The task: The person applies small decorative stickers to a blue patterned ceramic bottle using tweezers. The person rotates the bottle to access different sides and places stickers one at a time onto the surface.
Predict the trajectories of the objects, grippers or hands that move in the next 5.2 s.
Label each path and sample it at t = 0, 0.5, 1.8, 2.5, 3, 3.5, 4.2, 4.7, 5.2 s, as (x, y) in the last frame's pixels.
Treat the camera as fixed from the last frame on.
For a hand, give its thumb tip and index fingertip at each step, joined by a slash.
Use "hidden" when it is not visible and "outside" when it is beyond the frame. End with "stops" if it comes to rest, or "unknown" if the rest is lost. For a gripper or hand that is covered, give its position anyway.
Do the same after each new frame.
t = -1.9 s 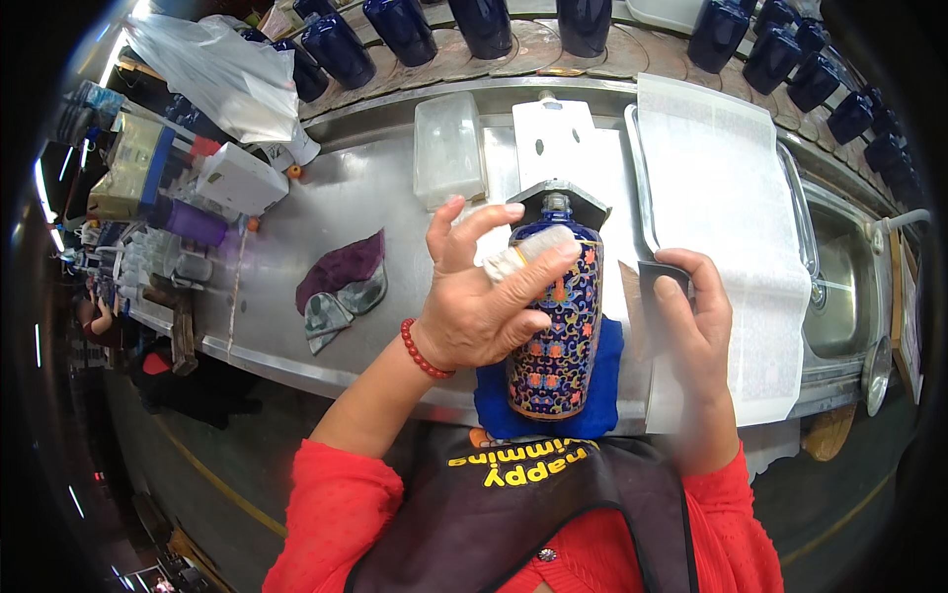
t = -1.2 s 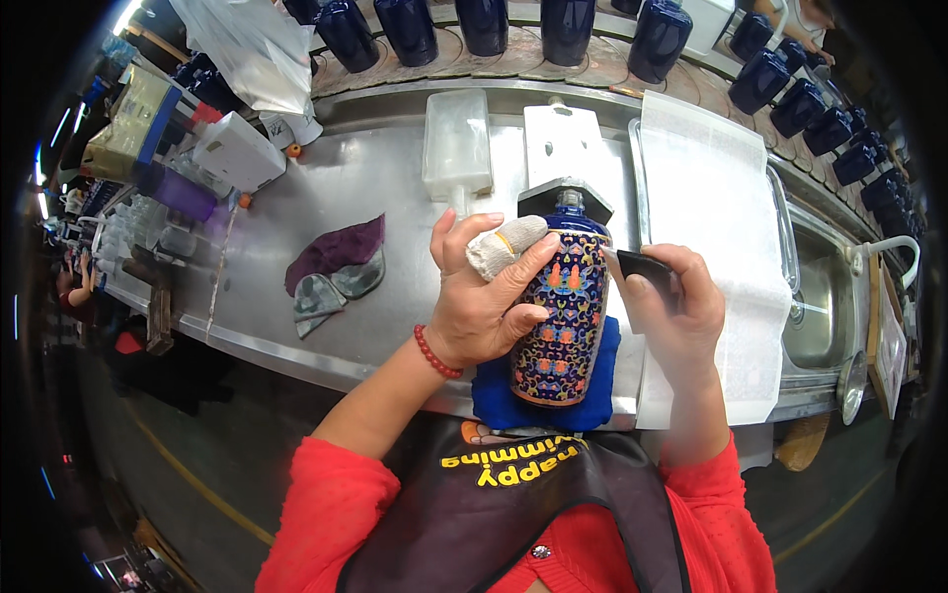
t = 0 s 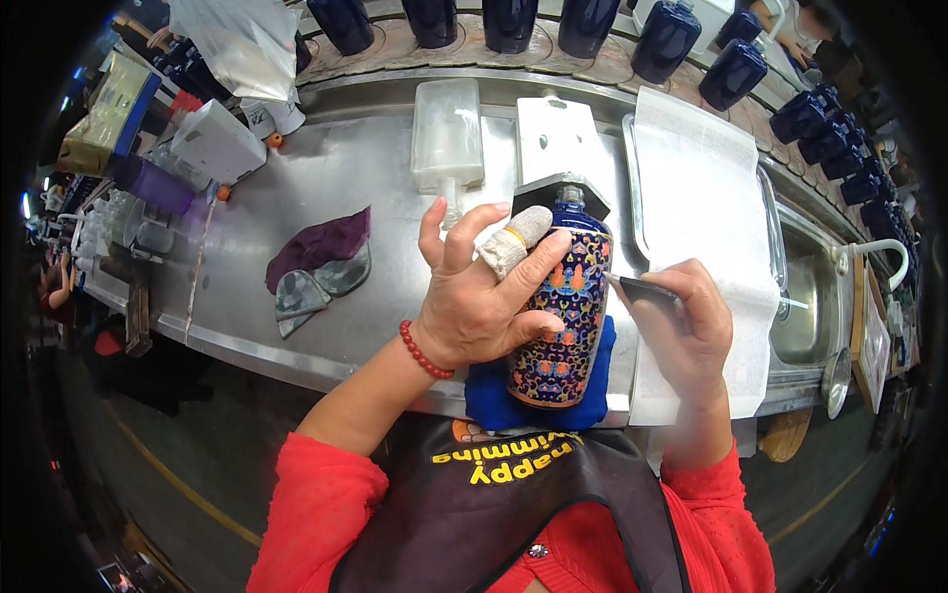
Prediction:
black scraper with white edge: (640, 291) (641, 290) (631, 281) (630, 278) (631, 279) (628, 275) (584, 256) (583, 337) (581, 292)
left hand: (569, 323)/(558, 237) (564, 334)/(554, 246) (557, 336)/(554, 258) (567, 326)/(554, 243) (564, 327)/(551, 240) (558, 350)/(563, 252) (538, 389)/(513, 311) (553, 395)/(530, 316) (548, 398)/(527, 315)
right hand: (636, 302)/(648, 279) (637, 300)/(648, 277) (630, 296)/(636, 271) (627, 290)/(639, 267) (628, 290)/(639, 270) (632, 292)/(637, 270) (584, 301)/(572, 273) (595, 353)/(575, 329) (619, 315)/(586, 292)

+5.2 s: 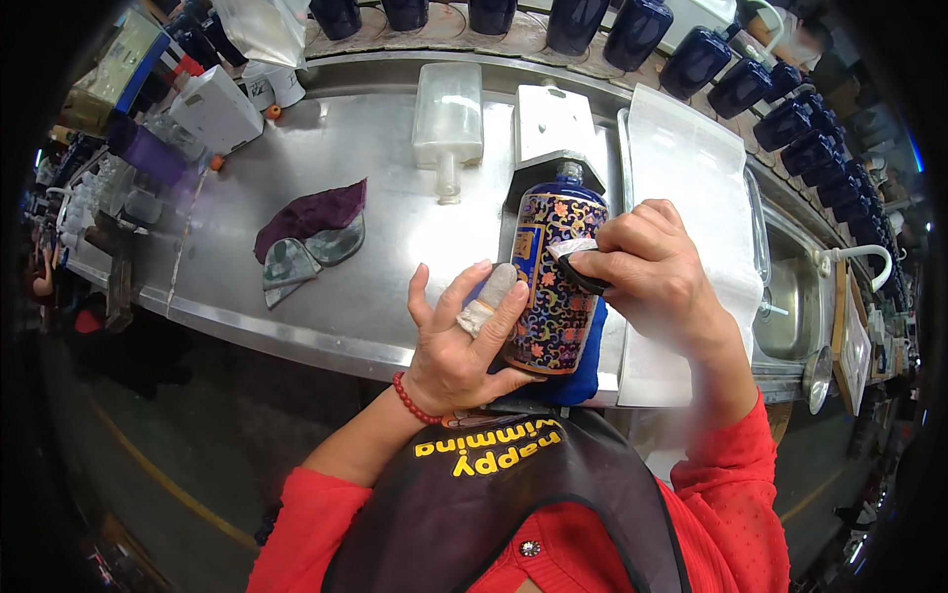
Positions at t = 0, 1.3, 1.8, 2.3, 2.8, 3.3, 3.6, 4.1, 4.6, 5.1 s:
black scraper with white edge: (578, 264) (647, 297) (600, 293) (580, 335) (565, 385) (579, 354) (628, 257) (572, 352) (615, 288) (600, 356)
left hand: (540, 373)/(524, 285) (562, 311)/(589, 249) (544, 436)/(563, 385) (516, 363)/(498, 292) (538, 359)/(513, 276) (538, 363)/(518, 271) (541, 366)/(514, 270) (539, 366)/(518, 275) (533, 354)/(508, 264) (545, 364)/(509, 261)
right hand: (613, 289)/(584, 261) (645, 280)/(640, 273) (593, 312)/(598, 293) (585, 364)/(588, 346) (580, 378)/(576, 361) (588, 380)/(583, 367) (593, 297)/(600, 273) (573, 337)/(573, 322) (602, 339)/(597, 319) (588, 358)/(590, 343)

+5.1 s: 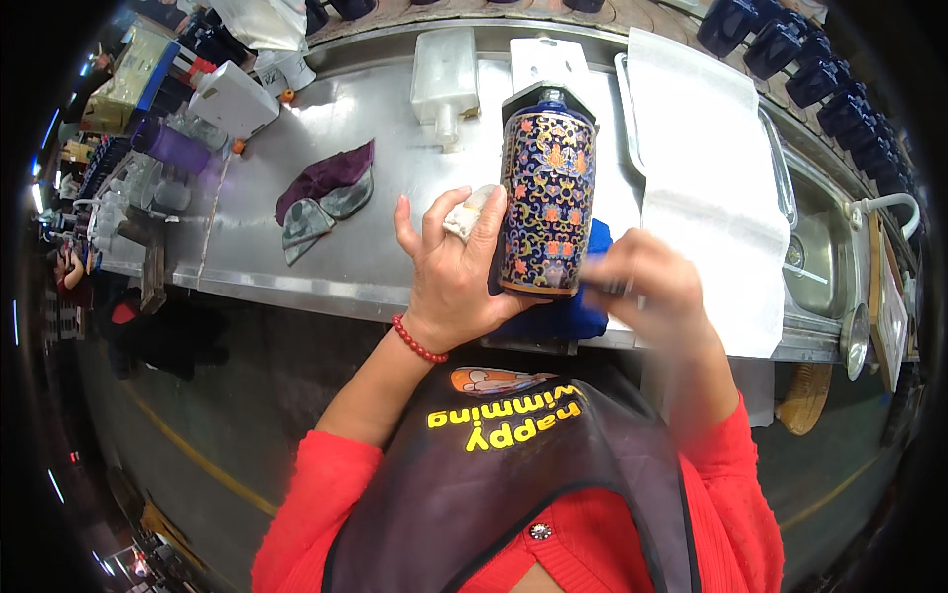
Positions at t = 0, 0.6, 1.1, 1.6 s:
black scraper with white edge: (603, 283) (567, 334) (572, 322) (608, 336)
left hand: (549, 298)/(499, 189) (547, 290)/(506, 178) (545, 292)/(517, 188) (527, 73)/(552, 112)
right hand: (592, 288)/(588, 265) (582, 312)/(573, 290) (587, 332)/(583, 307) (614, 306)/(598, 296)

